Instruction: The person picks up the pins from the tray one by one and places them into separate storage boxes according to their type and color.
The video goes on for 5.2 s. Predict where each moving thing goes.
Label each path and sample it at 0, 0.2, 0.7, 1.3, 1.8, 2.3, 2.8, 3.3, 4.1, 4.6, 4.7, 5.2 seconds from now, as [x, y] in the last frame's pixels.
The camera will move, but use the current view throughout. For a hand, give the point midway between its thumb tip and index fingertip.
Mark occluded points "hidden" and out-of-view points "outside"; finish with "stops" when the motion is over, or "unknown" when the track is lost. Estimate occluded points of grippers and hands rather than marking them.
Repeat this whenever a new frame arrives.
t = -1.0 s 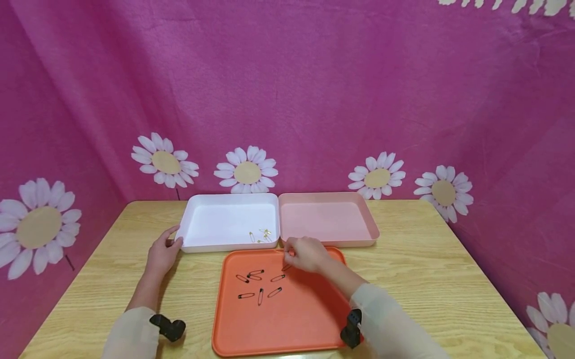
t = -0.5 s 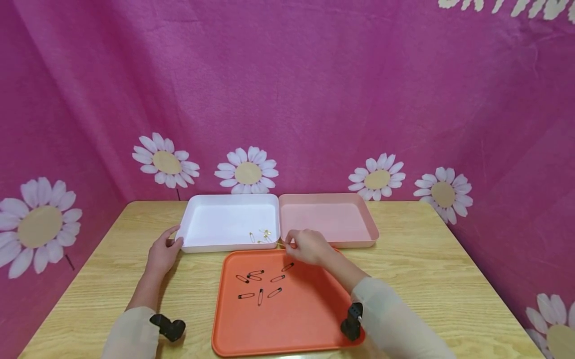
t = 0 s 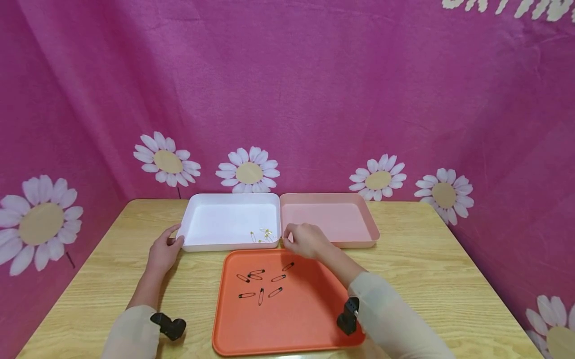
gold safety pin: [277, 238] [277, 235] [272, 231] [267, 227] [264, 225] [264, 230] hidden hidden hidden hidden hidden hidden
left hand: [189, 228] [189, 228] [189, 228] [189, 228] [189, 228] [189, 228] [190, 227] [189, 227] [190, 227] [186, 225] [185, 225] [210, 224]
right hand: [289, 238] [288, 236] [283, 230] [278, 226] [276, 225] [275, 226] [278, 222] [296, 218] [328, 214] [362, 211] [369, 212] [382, 221]

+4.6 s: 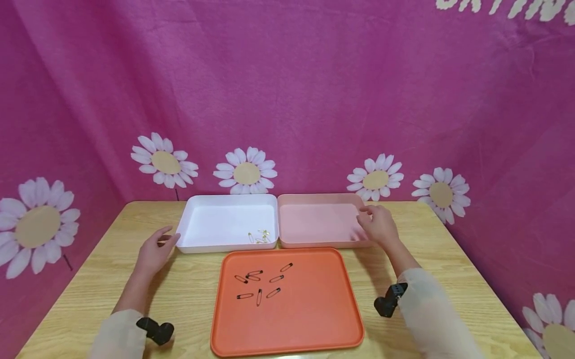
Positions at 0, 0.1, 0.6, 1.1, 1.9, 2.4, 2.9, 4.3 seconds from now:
black safety pin: [244, 296] [244, 296] [244, 296] [244, 296] [244, 296] [245, 296] [248, 289] [293, 204]
left hand: [184, 227] [183, 226] [207, 225] [245, 254] [246, 293] [243, 290] [247, 286] [287, 207]
right hand: [360, 211] [366, 212] [380, 220] [376, 224] stops

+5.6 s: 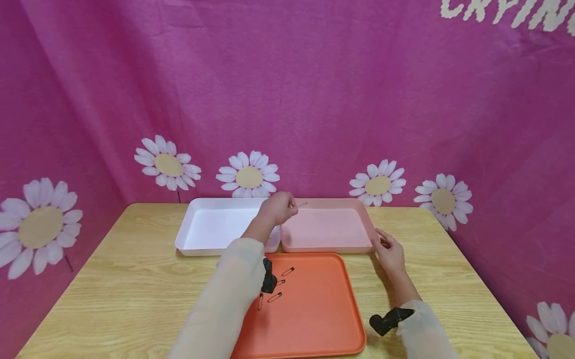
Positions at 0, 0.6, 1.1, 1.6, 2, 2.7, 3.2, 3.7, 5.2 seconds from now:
black safety pin: [302, 204] [300, 232] stops
left hand: [296, 208] [299, 208] [296, 220] [289, 227] [280, 232] [258, 258] [242, 276] [243, 274] [252, 280]

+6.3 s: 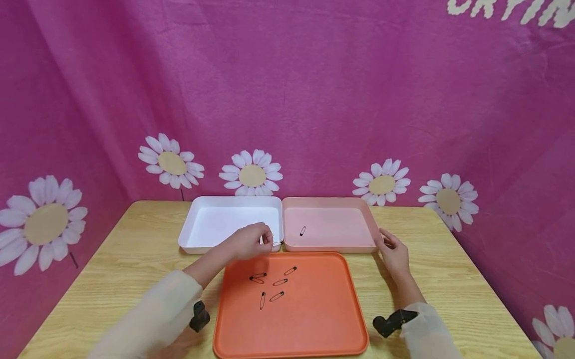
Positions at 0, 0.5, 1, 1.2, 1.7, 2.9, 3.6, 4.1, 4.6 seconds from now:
black safety pin: [278, 243] [286, 226] [296, 213] [298, 209] [299, 206] [316, 226] stops
left hand: [274, 242] [282, 226] [291, 216] [293, 213] [295, 210] [287, 222] [276, 242] [261, 264] [254, 275]

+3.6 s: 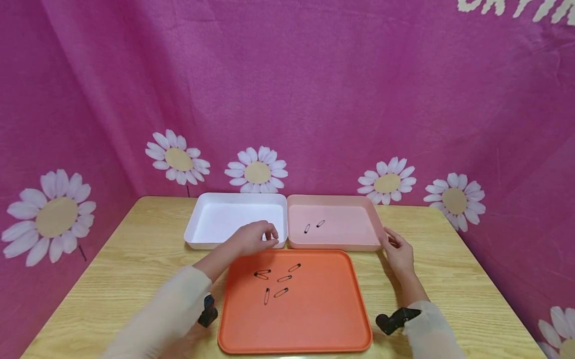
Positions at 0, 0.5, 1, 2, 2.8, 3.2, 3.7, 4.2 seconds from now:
black safety pin: [261, 276] [261, 276] [261, 276] [263, 277] [267, 257] [275, 243] [286, 229] [293, 219]
left hand: [281, 239] [266, 260] [259, 271] [260, 272] [263, 254] [270, 242] [280, 230] [286, 220]

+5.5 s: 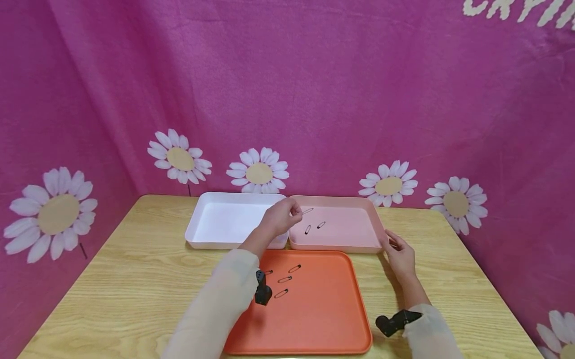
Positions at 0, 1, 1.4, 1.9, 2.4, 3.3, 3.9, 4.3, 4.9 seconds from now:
black safety pin: [307, 211] [310, 235] stops
left hand: [301, 214] [302, 216] [296, 225] [292, 230] [285, 236] [265, 268] [264, 271] [262, 271] [269, 271]

